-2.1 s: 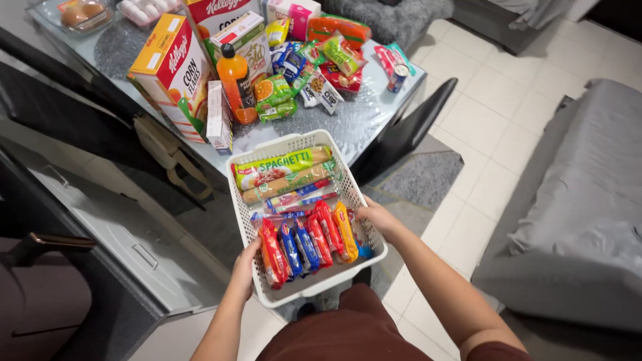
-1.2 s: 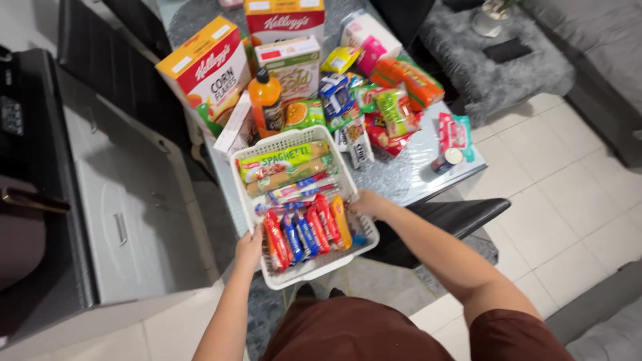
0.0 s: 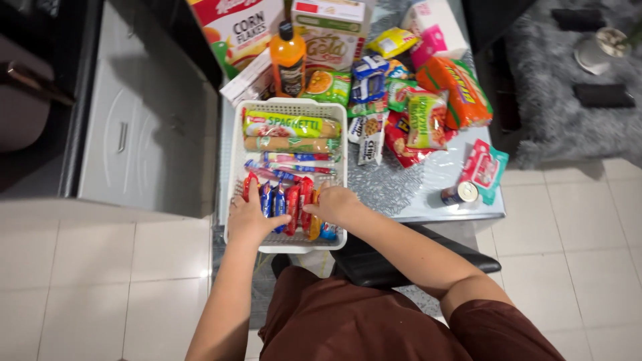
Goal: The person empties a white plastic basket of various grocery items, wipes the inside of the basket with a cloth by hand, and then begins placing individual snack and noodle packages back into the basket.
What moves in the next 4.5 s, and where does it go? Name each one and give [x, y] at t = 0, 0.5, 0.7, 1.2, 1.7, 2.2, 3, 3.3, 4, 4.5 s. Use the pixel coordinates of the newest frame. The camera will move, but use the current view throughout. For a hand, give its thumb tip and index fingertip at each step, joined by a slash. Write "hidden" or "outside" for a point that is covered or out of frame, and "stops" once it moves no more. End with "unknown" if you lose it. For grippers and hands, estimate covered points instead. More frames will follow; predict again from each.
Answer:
bunch of red, blue and orange snack packs: [289, 208] [282, 209] [283, 206] [282, 208] [282, 207] [306, 176] [385, 186] [394, 173] stops
left hand: [290, 219]/[250, 177] [289, 226]/[252, 180] [289, 220]/[240, 180] [283, 218]/[248, 187] [277, 204]/[248, 179] [293, 174]/[262, 147] [381, 188]/[357, 158] [338, 174]/[323, 151] [294, 179]/[287, 155] [291, 176]/[289, 160]
right hand: [303, 208]/[331, 180] [294, 223]/[323, 174] [295, 219]/[333, 174] [291, 217]/[311, 189] [298, 206]/[307, 191] [335, 182]/[339, 150] [398, 185]/[414, 157] [394, 170]/[405, 135] [313, 155]/[312, 114] [313, 152]/[312, 120]

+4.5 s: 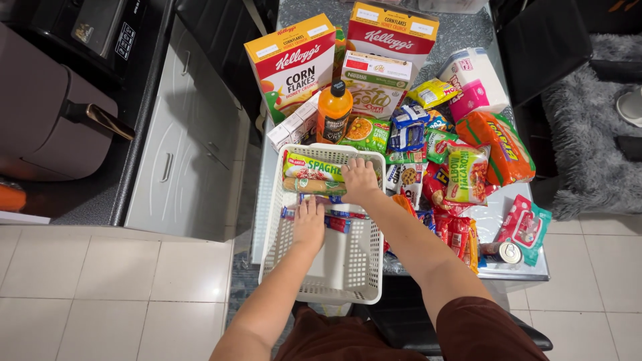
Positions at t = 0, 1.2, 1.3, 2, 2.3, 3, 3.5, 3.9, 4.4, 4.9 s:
spaghetti packs: [321, 174] [327, 182] [326, 181] [420, 120] [473, 150] [452, 174] [462, 174] stops
red and blue toothbrush packs: [325, 214] [321, 219] [321, 217] [325, 208] [330, 214] [334, 206] [425, 197] [451, 193] [457, 193] [457, 193]
left hand: [320, 220]/[319, 204] [318, 220]/[314, 201] [319, 220]/[315, 202] [317, 219]/[314, 195] [321, 232]/[311, 203] [332, 218]/[319, 214] [415, 197]/[410, 193] [438, 221]/[430, 203] [328, 212]/[325, 197] [368, 219]/[365, 204]
right hand: [345, 199]/[347, 168] [316, 202]/[318, 173] [317, 203]/[316, 173] [401, 132]/[425, 106] [458, 146]/[472, 139] [435, 174]/[478, 149] [415, 211]/[421, 194] [455, 205]/[467, 189] [541, 201]/[542, 191] [524, 235]/[550, 242]

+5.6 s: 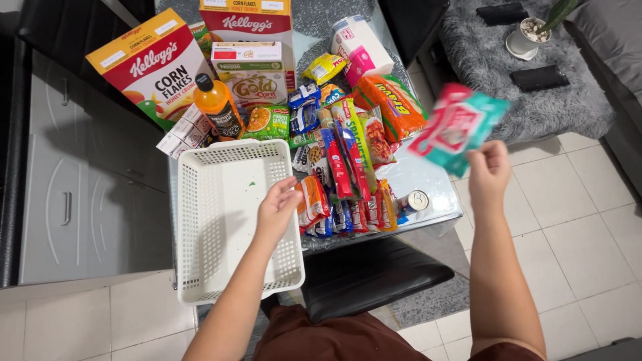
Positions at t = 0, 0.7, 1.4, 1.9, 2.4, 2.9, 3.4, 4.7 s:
pink and teal wet wipes pack: [457, 128] [326, 219] [315, 225] [318, 233] [316, 227] [315, 219] stops
left hand: [299, 195]/[295, 180] [313, 212]/[286, 177] [309, 228]/[311, 198] [311, 240]/[318, 208] [308, 239]/[315, 204] [309, 239]/[316, 212] [304, 234]/[303, 210] [306, 221]/[304, 215]
right hand: [471, 151]/[477, 153] [331, 227]/[331, 213] [314, 225]/[314, 219] [318, 234]/[321, 228] [318, 232]/[322, 227] [316, 232]/[318, 228] [334, 213]/[331, 215] [333, 215]/[331, 212]

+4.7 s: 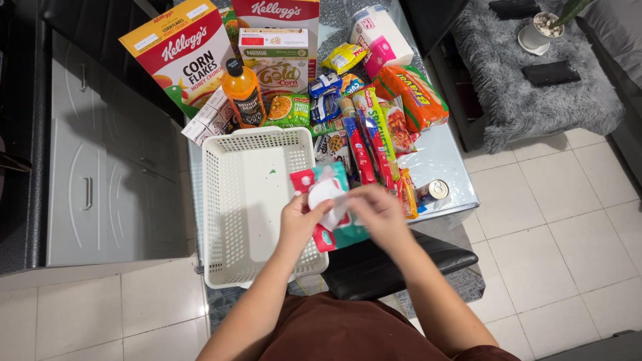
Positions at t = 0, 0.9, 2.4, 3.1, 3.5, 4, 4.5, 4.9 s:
pink and teal wet wipes pack: [328, 207] [335, 205] [430, 142] stops
white wet wipe: [339, 208] [402, 201] [341, 212] [301, 214] [236, 176] [217, 164] [242, 258] [248, 188]
left hand: [328, 202]/[325, 197] [333, 203]/[310, 167] [339, 215]/[337, 202] [292, 212]/[308, 214] [202, 210]/[188, 188] stops
right hand: [357, 195]/[355, 193] [420, 179]/[401, 173] [358, 215]/[346, 192] [309, 212]/[302, 207] [236, 182]/[237, 179] [222, 167]/[215, 164] [248, 270]/[248, 268] [251, 188]/[247, 187]

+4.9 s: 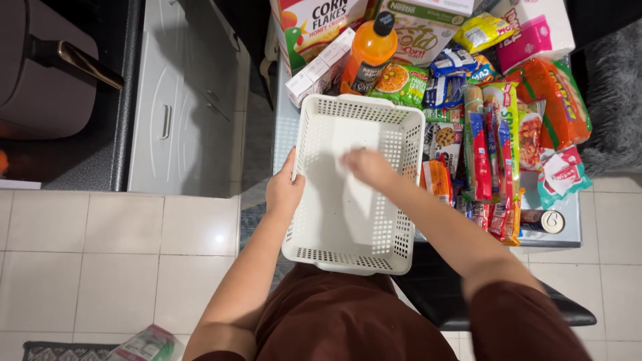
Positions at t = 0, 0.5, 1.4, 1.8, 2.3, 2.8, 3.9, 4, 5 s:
white plastic basket: [354, 183] [352, 182] [355, 180] [358, 179] [357, 179] [355, 176] [394, 154] [382, 130] [349, 145]
white wet wipe: [344, 162] [338, 240] [359, 192] [378, 174] [357, 175] [358, 163] hidden hidden [380, 92]
left hand: [299, 177]/[291, 147] [298, 175]/[291, 145] [300, 173]/[292, 143] [303, 173]/[295, 143] [302, 172]/[296, 142] [302, 195]/[297, 176] [350, 221]/[346, 157] [337, 212]/[316, 148] [312, 225]/[276, 163]
right hand: [348, 164]/[342, 162] [340, 246]/[341, 243] [361, 193]/[365, 195] [394, 180]/[390, 173] [363, 183]/[355, 174] [365, 169]/[361, 164] [391, 166]/[390, 146] [398, 142]/[389, 133] [383, 97]/[379, 94]

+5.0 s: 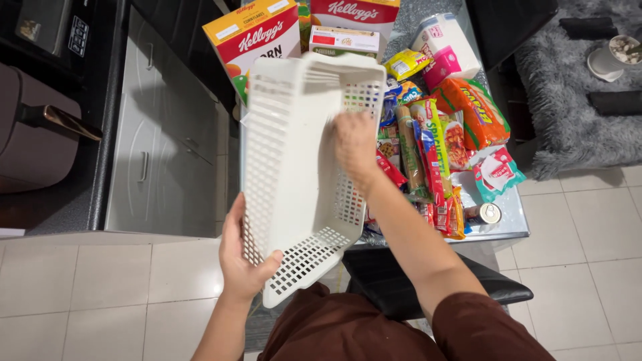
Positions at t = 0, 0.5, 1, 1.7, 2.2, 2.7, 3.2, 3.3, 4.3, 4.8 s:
white plastic basket: [309, 172] [318, 171] [307, 164] [314, 168] [320, 173] [323, 175] [291, 159] [301, 159] [325, 145] [302, 144]
white wet wipe: [338, 124] [333, 91] [324, 158] [299, 119] [356, 82] [366, 89] [324, 207] [319, 219] [306, 218] [297, 218]
left hand: [282, 249]/[245, 196] [275, 239]/[245, 191] [263, 234]/[235, 189] [273, 231]/[246, 190] [274, 243]/[248, 194] [270, 243]/[250, 195] [251, 230]/[229, 191] [257, 228]/[232, 188] [288, 221]/[255, 177] [265, 220]/[238, 180]
right hand: [342, 128]/[337, 126] [342, 95]/[341, 96] [333, 167]/[323, 163] [305, 129]/[298, 121] [353, 108]/[347, 84] [360, 121]/[359, 90] [335, 212]/[328, 203] [326, 224]/[323, 221] [289, 236]/[292, 232] [299, 220]/[296, 216]

